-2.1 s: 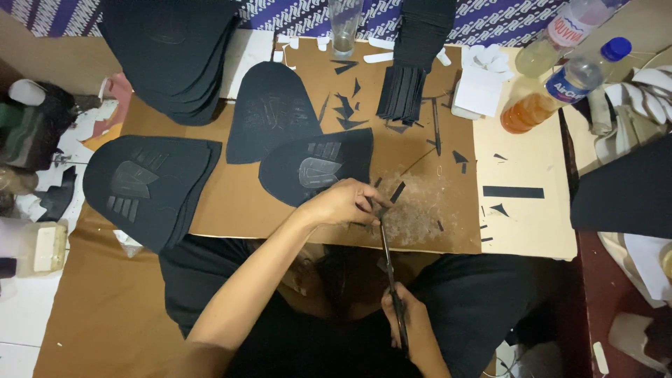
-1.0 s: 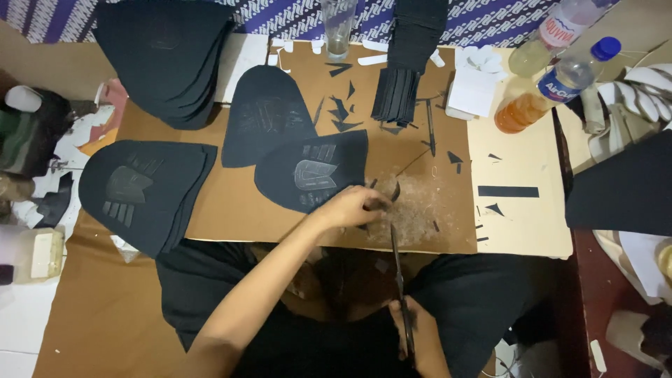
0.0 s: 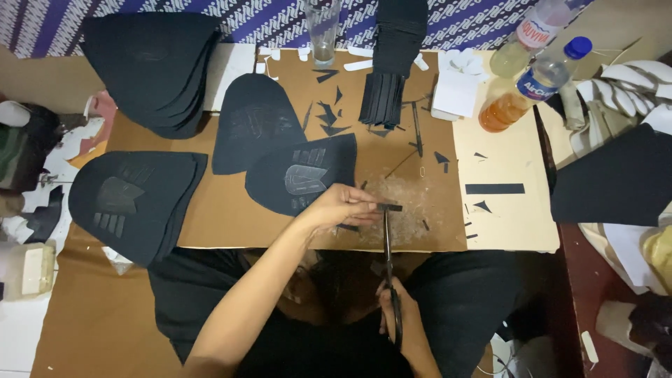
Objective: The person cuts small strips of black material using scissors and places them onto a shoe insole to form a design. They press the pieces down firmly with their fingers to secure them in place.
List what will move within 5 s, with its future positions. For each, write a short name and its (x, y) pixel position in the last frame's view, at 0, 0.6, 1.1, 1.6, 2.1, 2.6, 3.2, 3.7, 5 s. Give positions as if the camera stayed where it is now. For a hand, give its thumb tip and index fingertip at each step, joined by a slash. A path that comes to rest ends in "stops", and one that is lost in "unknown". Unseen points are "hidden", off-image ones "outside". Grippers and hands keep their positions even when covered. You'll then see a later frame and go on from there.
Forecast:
black scissors: (388, 267) (389, 263) (390, 260) (392, 256) (391, 256) (413, 259) (405, 267) (381, 264) (389, 263)
small black strip: (391, 208) (395, 208) (396, 207) (396, 205) (389, 206) (389, 206) (392, 201) (376, 211) (387, 208)
left hand: (375, 207)/(381, 203) (378, 209)/(384, 206) (378, 207)/(384, 205) (382, 204)/(386, 203) (351, 185)/(350, 180) (359, 196)/(365, 177) (384, 206)/(382, 202) (371, 215)/(371, 217) (384, 214)/(385, 216)
right hand: (383, 289)/(375, 299) (381, 279)/(379, 295) (381, 277)/(382, 293) (386, 272)/(383, 291) (386, 271)/(387, 292) (408, 278)/(397, 301) (397, 285)/(388, 299) (372, 284)/(374, 297) (381, 284)/(381, 298)

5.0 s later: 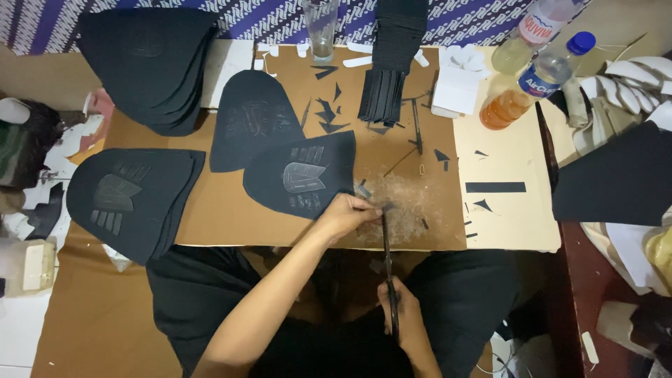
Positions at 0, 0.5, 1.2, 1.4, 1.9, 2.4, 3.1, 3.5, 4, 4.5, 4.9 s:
black scissors: (387, 262) (388, 261) (427, 200) (424, 200) stops
black shoe panel with emblem: (300, 173) (300, 173) (300, 173) (300, 173) (300, 173) (304, 178) (305, 178) (256, 175) (279, 204) (274, 197) (276, 198)
small black strip: (385, 207) (381, 208) (327, 227) (312, 231) (318, 241) (334, 218) (334, 219) (339, 214) (327, 220) (323, 217) (349, 210)
small black strip: hidden hidden (360, 209) (360, 209) (360, 209) (360, 209) (360, 209) (360, 209) (360, 209) (371, 198) (381, 189)
left hand: (382, 213)/(384, 215) (381, 211)/(381, 214) (319, 224)/(322, 224) (307, 232)/(308, 229) (313, 238)/(318, 241) (272, 191)/(242, 170) (266, 180)/(244, 169) (217, 193)/(197, 193) (265, 237)/(259, 234) (276, 243)/(277, 222) (293, 240)/(287, 215)
right hand: (379, 283)/(379, 297) (378, 279)/(376, 294) (422, 223)/(446, 211) (422, 222)/(443, 210) (320, 242)/(320, 234) (339, 223)/(339, 217) (334, 216)/(335, 215) (344, 215)/(346, 216) (334, 222)/(334, 219) (327, 219)/(331, 215) (375, 192)/(379, 184)

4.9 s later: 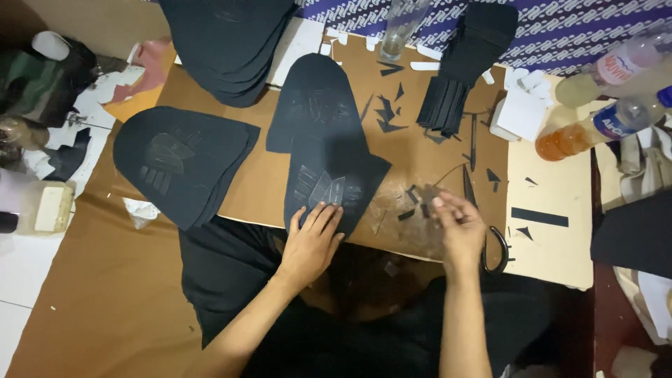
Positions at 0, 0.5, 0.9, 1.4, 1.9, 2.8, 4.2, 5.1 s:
small black strip: (435, 200) (417, 220) (366, 236) (356, 239) (358, 212) (351, 205) stops
left hand: (344, 234)/(343, 209) (339, 228)/(337, 207) (363, 236)/(362, 235) (353, 237)/(353, 238) (337, 225)/(340, 215) (337, 224)/(339, 210) (337, 234)/(337, 227) (335, 227)/(346, 206)
right hand: (436, 202)/(440, 195) (414, 225)/(421, 217) (372, 239)/(379, 228) (362, 241)/(363, 238) (365, 212)/(365, 210) (355, 206)/(356, 205) stops

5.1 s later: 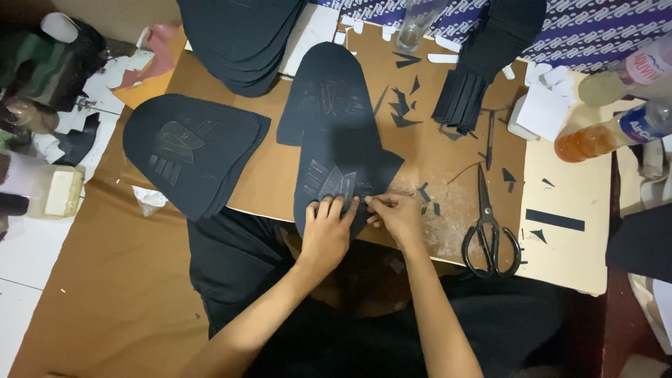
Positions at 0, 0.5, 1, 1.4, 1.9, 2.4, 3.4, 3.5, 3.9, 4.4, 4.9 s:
small black strip: (436, 209) (436, 209) (436, 209) (436, 209) (438, 209) (438, 211) (359, 206) stops
left hand: (346, 223)/(357, 202) (345, 224)/(356, 202) (345, 223)/(356, 202) (348, 222)/(356, 199) (351, 219)/(366, 199) (343, 230)/(353, 217) (347, 228)/(352, 218) (346, 227)/(352, 218) (346, 227)/(351, 218) (347, 228)/(353, 216) (345, 231)/(358, 211)
right hand: (366, 200)/(367, 199) (365, 199)/(374, 205) (364, 197)/(373, 206) (372, 196)/(379, 204) (443, 210)/(439, 202) (437, 207)/(442, 207) (364, 205)/(362, 201) stops

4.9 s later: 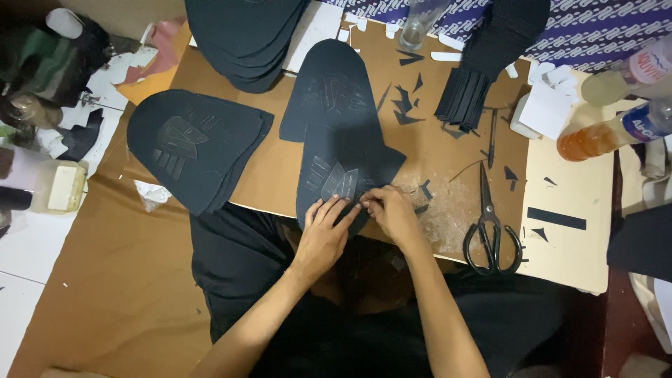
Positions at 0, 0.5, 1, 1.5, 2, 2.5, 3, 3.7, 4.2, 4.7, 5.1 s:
small black strip: (422, 210) (422, 210) (422, 210) (422, 210) (419, 213) (438, 199) (386, 182) (366, 182) stops
left hand: (347, 226)/(361, 207) (348, 226)/(360, 205) (349, 228)/(361, 205) (372, 224)/(371, 196) (371, 225)/(369, 196) (353, 215)/(355, 191) (348, 204)/(356, 190) (343, 195)/(351, 183) stops
right hand: (367, 203)/(363, 200) (383, 196)/(384, 194) (368, 204)/(375, 211) (432, 205)/(429, 203) (422, 214)/(423, 210) (439, 202)/(453, 196) (391, 185)/(387, 178) (374, 185)/(375, 177) stops

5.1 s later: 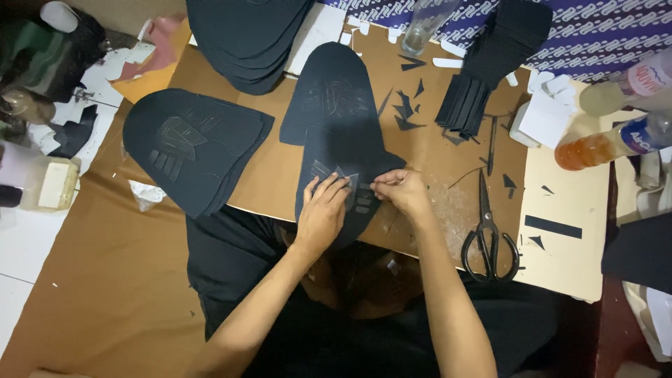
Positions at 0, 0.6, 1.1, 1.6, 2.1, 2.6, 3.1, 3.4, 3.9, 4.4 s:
small black strip: hidden hidden hidden hidden hidden hidden (424, 195) (423, 194) (379, 195) (368, 187)
left hand: (343, 200)/(350, 190) (345, 201)/(361, 184) (345, 203)/(361, 186) (344, 202)/(360, 187) (345, 204)/(361, 188) (346, 204)/(361, 189) (344, 202)/(363, 188) (339, 200)/(360, 181) (347, 219)/(360, 204) (347, 218)/(362, 202)
right hand: (375, 188)/(376, 181) (374, 188)/(376, 181) (371, 181)/(377, 177) (379, 186)/(384, 179) (386, 178)/(396, 179) (378, 190)/(394, 193) (426, 201)/(429, 193) (427, 200)/(432, 197) (385, 201)/(385, 193) (374, 196)/(374, 190)

